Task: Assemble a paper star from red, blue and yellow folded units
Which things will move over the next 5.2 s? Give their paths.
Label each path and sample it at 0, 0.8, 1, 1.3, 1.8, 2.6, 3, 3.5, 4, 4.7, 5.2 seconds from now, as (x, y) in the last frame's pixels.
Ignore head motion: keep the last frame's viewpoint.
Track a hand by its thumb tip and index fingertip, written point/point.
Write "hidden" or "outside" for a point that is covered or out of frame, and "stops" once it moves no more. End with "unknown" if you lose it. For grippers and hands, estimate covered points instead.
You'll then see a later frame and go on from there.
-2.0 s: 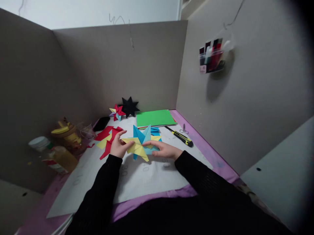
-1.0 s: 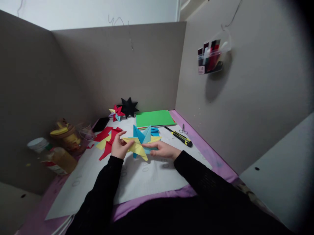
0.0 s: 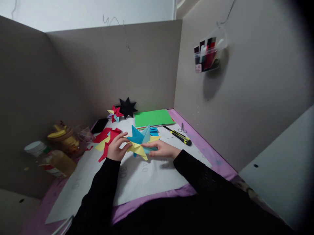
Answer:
left hand: (130, 143)/(130, 142) (128, 145)/(127, 141) (127, 145)/(126, 143) (126, 145)/(124, 144) (125, 142)/(122, 143) (127, 145)/(128, 141) (126, 142)/(126, 137) (127, 141)/(127, 140) (129, 144)/(128, 142) stops

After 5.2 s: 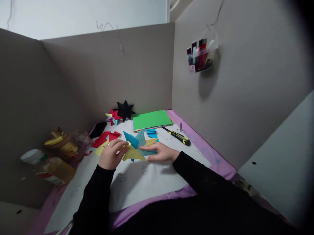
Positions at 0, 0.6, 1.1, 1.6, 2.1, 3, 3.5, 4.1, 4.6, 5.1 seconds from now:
left hand: (127, 148)/(128, 145) (126, 147)/(129, 145) (123, 143)/(124, 144) (124, 144)/(123, 145) (125, 145)/(126, 146) (120, 142)/(118, 141) (120, 140)/(120, 142) (125, 141)/(125, 141) (125, 139)/(126, 144) (119, 138)/(124, 141)

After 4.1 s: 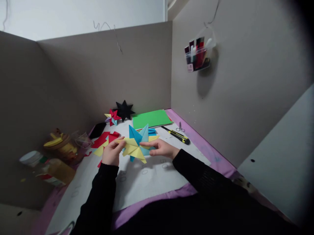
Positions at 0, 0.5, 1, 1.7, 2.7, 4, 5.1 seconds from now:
left hand: (125, 141)/(124, 141) (125, 139)/(126, 144) (119, 138)/(124, 141) (130, 141)/(129, 140) (132, 144)/(129, 139) (135, 147)/(126, 135) (138, 149)/(137, 147)
right hand: (149, 155)/(140, 144) (148, 157)/(140, 144) (148, 157)/(140, 145) (147, 157)/(139, 145) (147, 155)/(139, 144) (146, 148)/(146, 148) (146, 148)/(144, 147)

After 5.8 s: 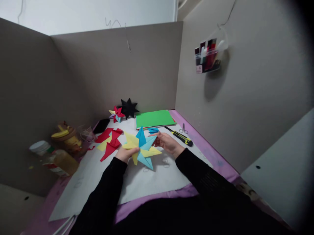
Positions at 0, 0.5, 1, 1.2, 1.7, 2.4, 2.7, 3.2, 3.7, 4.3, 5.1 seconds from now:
blue and yellow paper star: (141, 148) (139, 146) (143, 146) (143, 146) (145, 143) (174, 117) (175, 118) (172, 118) (147, 137) (147, 138) (146, 140)
yellow folded paper unit: (132, 144) (130, 143) (135, 142) (135, 142) (138, 138) (169, 111) (171, 112) (167, 113) (141, 132) stops
blue folded paper unit: (154, 131) (154, 131) (154, 131) (154, 131) (154, 131) (154, 131) (154, 131) (155, 131) (130, 144) (133, 142) (136, 146)
left hand: (140, 148)/(138, 145) (137, 146)/(135, 143) (139, 147)/(138, 146) (139, 146)/(138, 146) (139, 146)/(138, 146) (141, 130)/(141, 131) unknown
right hand: (158, 132)/(151, 139) (152, 148)/(147, 145) (149, 154)/(141, 145) (149, 154)/(141, 145) (150, 151)/(143, 141) (176, 126)/(173, 116) (177, 126)/(174, 116) (175, 128)/(171, 118) (155, 147)/(146, 137) (154, 149)/(145, 138) (153, 150)/(145, 141)

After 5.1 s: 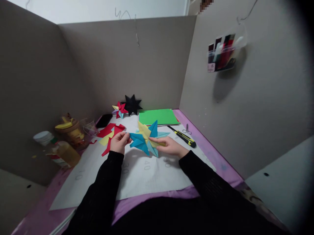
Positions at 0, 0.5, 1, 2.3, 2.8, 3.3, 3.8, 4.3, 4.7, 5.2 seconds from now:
left hand: (130, 133)/(128, 134) (133, 133)/(131, 135) (136, 135)/(132, 136) (135, 134)/(131, 135) (138, 136)/(135, 135) (139, 136)/(133, 138) (139, 137)/(129, 136) (139, 137)/(130, 136) (139, 137)/(130, 136) (137, 138)/(128, 128)
right hand: (156, 148)/(149, 138) (156, 148)/(149, 138) (155, 148)/(149, 138) (155, 149)/(148, 138) (154, 150)/(147, 140) (153, 152)/(146, 141) (152, 153)/(145, 143) (151, 153)/(144, 143) (151, 153)/(144, 143) (156, 153)/(145, 143)

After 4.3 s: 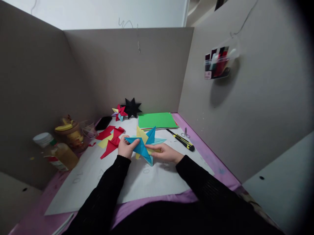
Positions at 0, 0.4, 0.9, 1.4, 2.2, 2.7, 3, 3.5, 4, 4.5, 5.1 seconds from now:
left hand: (139, 140)/(130, 139) (139, 140)/(130, 139) (137, 140)/(128, 130) (133, 140)/(131, 137) (136, 141)/(130, 132) (135, 142)/(134, 140) (132, 139)/(127, 138) (133, 137)/(129, 140) (135, 139)/(129, 143) (140, 142)/(132, 137) (137, 142)/(128, 138)
right hand: (150, 156)/(144, 146) (151, 156)/(144, 146) (156, 156)/(144, 146) (156, 155)/(144, 146) (157, 156)/(144, 149) (153, 154)/(145, 146) (154, 153)/(146, 143) (156, 156)/(146, 147) (155, 156)/(145, 147) (153, 159)/(143, 150) (159, 141)/(160, 127)

